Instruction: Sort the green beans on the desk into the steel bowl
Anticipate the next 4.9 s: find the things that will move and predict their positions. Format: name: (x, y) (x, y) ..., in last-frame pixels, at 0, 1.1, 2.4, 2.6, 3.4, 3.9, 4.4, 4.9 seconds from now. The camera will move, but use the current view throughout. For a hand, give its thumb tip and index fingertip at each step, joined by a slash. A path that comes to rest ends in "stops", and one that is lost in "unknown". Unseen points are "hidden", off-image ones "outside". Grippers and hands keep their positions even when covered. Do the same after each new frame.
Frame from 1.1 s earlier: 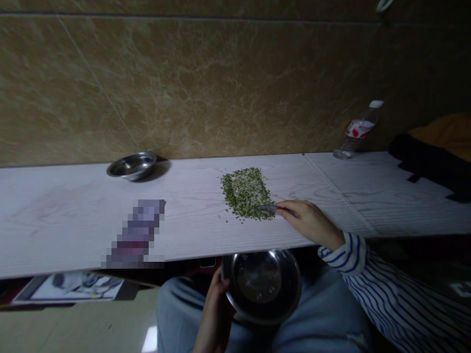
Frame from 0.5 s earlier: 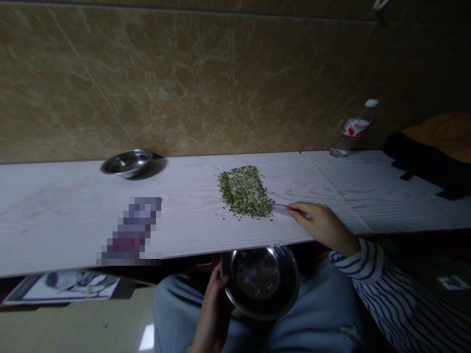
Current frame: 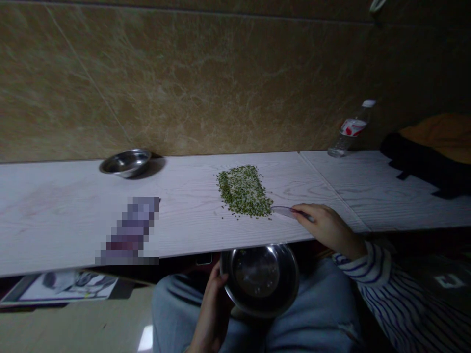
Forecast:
small knife: (292, 212) (289, 216) (281, 218) (284, 216) (272, 239) (279, 217) (277, 221) (262, 219)
right hand: (295, 212)/(288, 211) (292, 217)/(284, 216) (284, 218)/(277, 216) (286, 218)/(279, 217) (276, 240)/(269, 239) (282, 218)/(276, 217) (279, 221)/(272, 221) (266, 218)/(258, 218)

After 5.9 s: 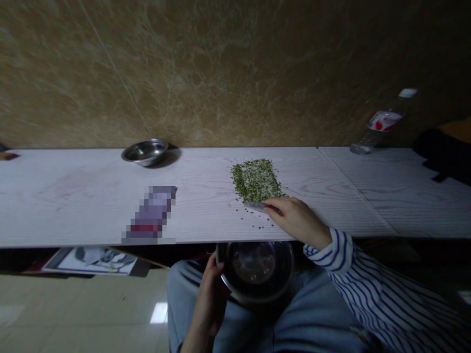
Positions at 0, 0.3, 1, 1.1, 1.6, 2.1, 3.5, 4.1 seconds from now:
small knife: (263, 206) (261, 207) (248, 211) (248, 214) (274, 211) (287, 217) (272, 237) (285, 211)
right hand: (268, 208)/(260, 207) (264, 208)/(257, 207) (251, 210)/(245, 212) (252, 213)/(247, 215) (276, 212)/(269, 209) (291, 217)/(282, 214) (277, 236)/(270, 235) (289, 212)/(281, 210)

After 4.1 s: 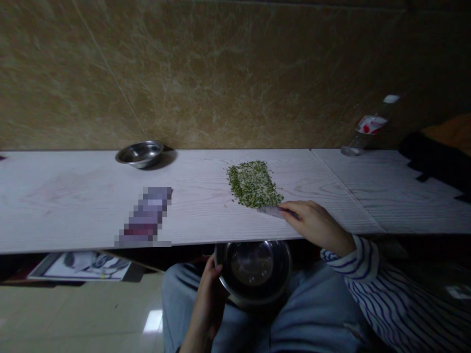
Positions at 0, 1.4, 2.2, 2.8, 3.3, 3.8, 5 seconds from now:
small knife: (279, 211) (286, 213) (286, 221) (280, 219) (274, 220) (272, 217) (258, 231)
right hand: (283, 211)/(275, 210) (290, 214)/(283, 212) (290, 222)/(283, 221) (284, 221)/(276, 219) (279, 221)/(271, 219) (276, 220)/(269, 217) (262, 235)/(256, 234)

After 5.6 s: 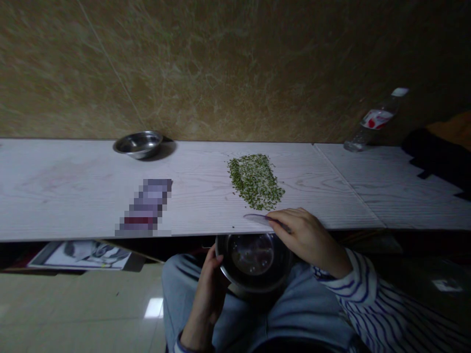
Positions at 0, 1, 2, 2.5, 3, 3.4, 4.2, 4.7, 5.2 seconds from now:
small knife: (266, 219) (278, 217) (267, 189) (272, 180) (260, 189) (260, 190) (253, 189) (243, 175) (247, 189)
right hand: (271, 221)/(264, 219) (282, 219)/(274, 217) (270, 188)/(262, 188) (275, 182)/(270, 181) (263, 191)/(257, 190) (263, 191)/(257, 190) (257, 188)/(250, 189) (247, 173)/(242, 175) (253, 188)/(246, 191)

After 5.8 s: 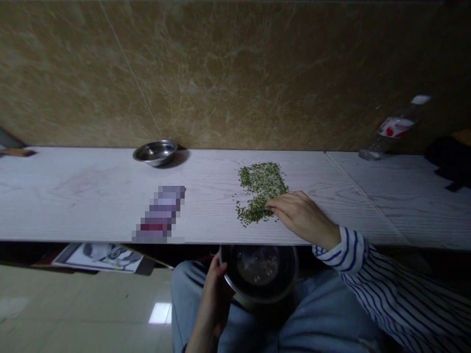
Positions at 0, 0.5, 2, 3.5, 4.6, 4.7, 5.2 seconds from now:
small knife: (266, 207) (256, 183) (248, 216) (254, 224) (254, 226) (252, 229) (254, 235)
large steel bowl: (259, 275) (252, 272) (252, 272) (248, 273) (248, 275) (247, 275) (251, 277)
left hand: (227, 260)/(228, 246) (220, 261)/(221, 247) (219, 261)/(221, 245) (216, 264)/(218, 247) (215, 267)/(218, 251) (215, 267)/(218, 251) (218, 268)/(220, 250)
right hand: (272, 208)/(265, 208) (259, 188)/(254, 183) (254, 213)/(249, 216) (263, 229)/(255, 227) (262, 231)/(254, 228) (260, 235)/(252, 230) (263, 237)/(255, 233)

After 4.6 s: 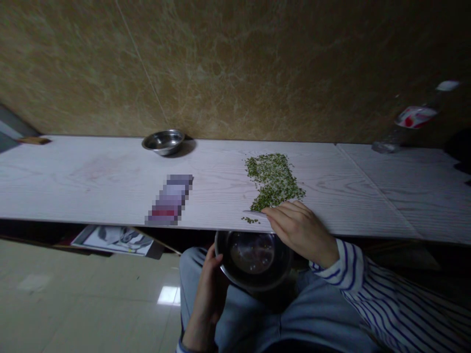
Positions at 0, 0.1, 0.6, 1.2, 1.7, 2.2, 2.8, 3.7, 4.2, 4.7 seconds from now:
small knife: (262, 214) (260, 217) (262, 223) (256, 213) (272, 203) (282, 194) (273, 206) (274, 210) (289, 218) (285, 220)
right hand: (270, 219)/(262, 216) (268, 222)/(260, 218) (271, 224)/(263, 221) (261, 217)/(254, 211) (275, 206)/(270, 199) (288, 198)/(280, 193) (282, 212)/(273, 206) (283, 217)/(274, 211) (297, 222)/(288, 216) (294, 224)/(284, 217)

